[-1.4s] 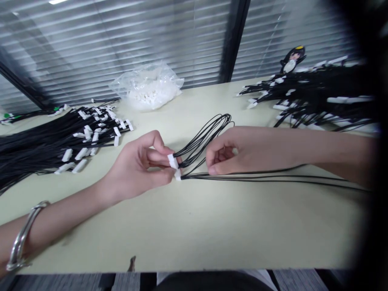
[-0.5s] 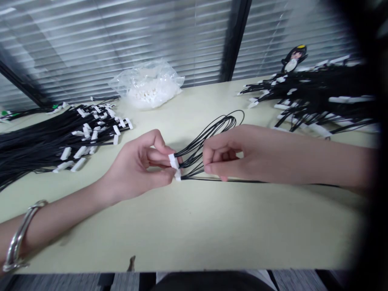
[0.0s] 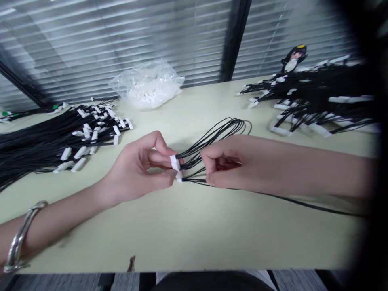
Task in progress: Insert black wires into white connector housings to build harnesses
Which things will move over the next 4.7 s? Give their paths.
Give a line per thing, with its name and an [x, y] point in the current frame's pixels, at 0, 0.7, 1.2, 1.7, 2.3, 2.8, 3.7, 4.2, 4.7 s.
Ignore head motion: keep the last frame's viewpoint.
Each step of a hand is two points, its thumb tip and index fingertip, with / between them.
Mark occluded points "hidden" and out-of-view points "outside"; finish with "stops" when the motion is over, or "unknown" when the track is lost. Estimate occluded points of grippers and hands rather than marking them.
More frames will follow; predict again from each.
black wire harness with white connectors: [197, 154] [197, 154] [197, 150] [199, 150] [193, 148] stops
left hand: [177, 172]/[168, 161] [177, 171]/[168, 160] [179, 165]/[166, 155] [179, 165]/[166, 155] [177, 164]/[166, 151] [177, 165]/[165, 152] [175, 165]/[166, 152] [175, 167]/[166, 154] [179, 177]/[169, 159]
right hand: [211, 180]/[220, 186] [214, 174]/[222, 181] [231, 92]/[204, 95] [290, 36]/[275, 18] [206, 161]/[204, 162] [203, 162]/[203, 163] [205, 155]/[206, 161] [201, 158]/[203, 162] [202, 164]/[211, 176]

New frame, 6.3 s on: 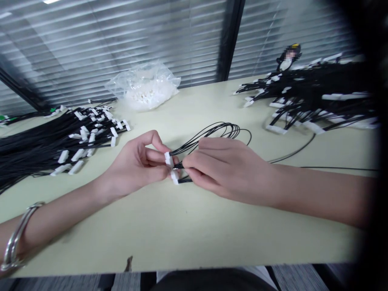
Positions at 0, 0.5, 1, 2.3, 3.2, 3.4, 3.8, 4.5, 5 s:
left hand: [174, 170]/[164, 156] [173, 171]/[164, 156] [175, 176]/[165, 156] [175, 177]/[161, 166] [175, 174]/[163, 158] [176, 175]/[163, 159] [175, 170]/[162, 157] [175, 164]/[162, 154] [176, 165]/[162, 154]
right hand: [195, 165]/[193, 172] [194, 167]/[192, 171] [190, 162]/[194, 172] [209, 119]/[206, 132] [202, 172]/[200, 181] [201, 172]/[203, 179] [197, 168]/[202, 174] unknown

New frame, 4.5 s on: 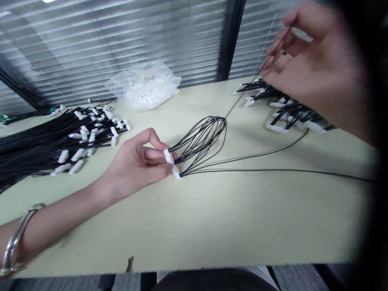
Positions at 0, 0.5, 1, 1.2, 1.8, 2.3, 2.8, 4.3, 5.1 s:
black wire harness with white connectors: [196, 149] [190, 150] [191, 142] [191, 142] [194, 141] [195, 151] [196, 147] [191, 142] [186, 142]
left hand: [176, 164]/[163, 154] [177, 165]/[163, 154] [176, 168]/[163, 153] [176, 166]/[164, 153] [178, 166]/[166, 153] [178, 168]/[164, 156] [177, 173]/[162, 162] [170, 163]/[156, 152] [169, 164]/[154, 151]

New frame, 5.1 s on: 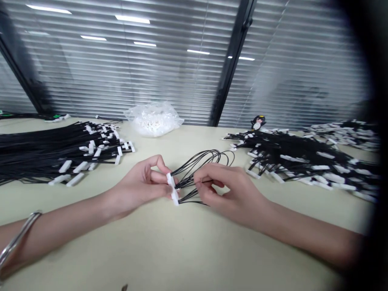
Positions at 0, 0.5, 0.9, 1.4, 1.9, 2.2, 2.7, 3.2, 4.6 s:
black wire harness with white connectors: [192, 174] [192, 174] [193, 175] [195, 177] [191, 168] [187, 162] [187, 162] [205, 166] [212, 175]
left hand: [175, 190]/[166, 176] [175, 189]/[167, 176] [176, 190]/[167, 177] [178, 198]/[169, 185] [173, 178]/[163, 169] [170, 171]/[160, 165] [169, 171]/[159, 164] [173, 180]/[163, 167] [175, 186]/[165, 172]
right hand: [204, 189]/[201, 192] [201, 186]/[198, 191] [201, 190]/[199, 195] [192, 199]/[199, 211] [198, 192]/[195, 191] [198, 183]/[199, 184] [199, 184]/[197, 189] [196, 235]/[187, 237] [210, 279]/[204, 256]

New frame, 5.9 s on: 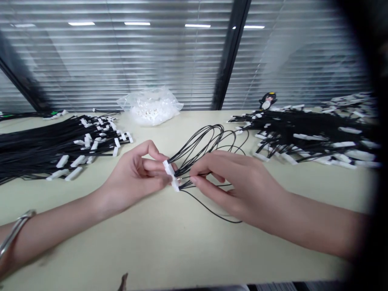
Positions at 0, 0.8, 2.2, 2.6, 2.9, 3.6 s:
black wire harness with white connectors: [200, 158] [200, 161] [183, 145] [194, 144] [199, 137] [181, 139]
left hand: [173, 177]/[162, 164] [176, 182]/[163, 170] [160, 154]/[150, 150] [174, 179]/[157, 166] [181, 185]/[176, 169] [171, 174]/[172, 170]
right hand: [198, 178]/[195, 181] [198, 183]/[196, 187] [213, 131]/[208, 134] [183, 172]/[173, 158] [187, 168]/[185, 162] [186, 168]/[183, 150]

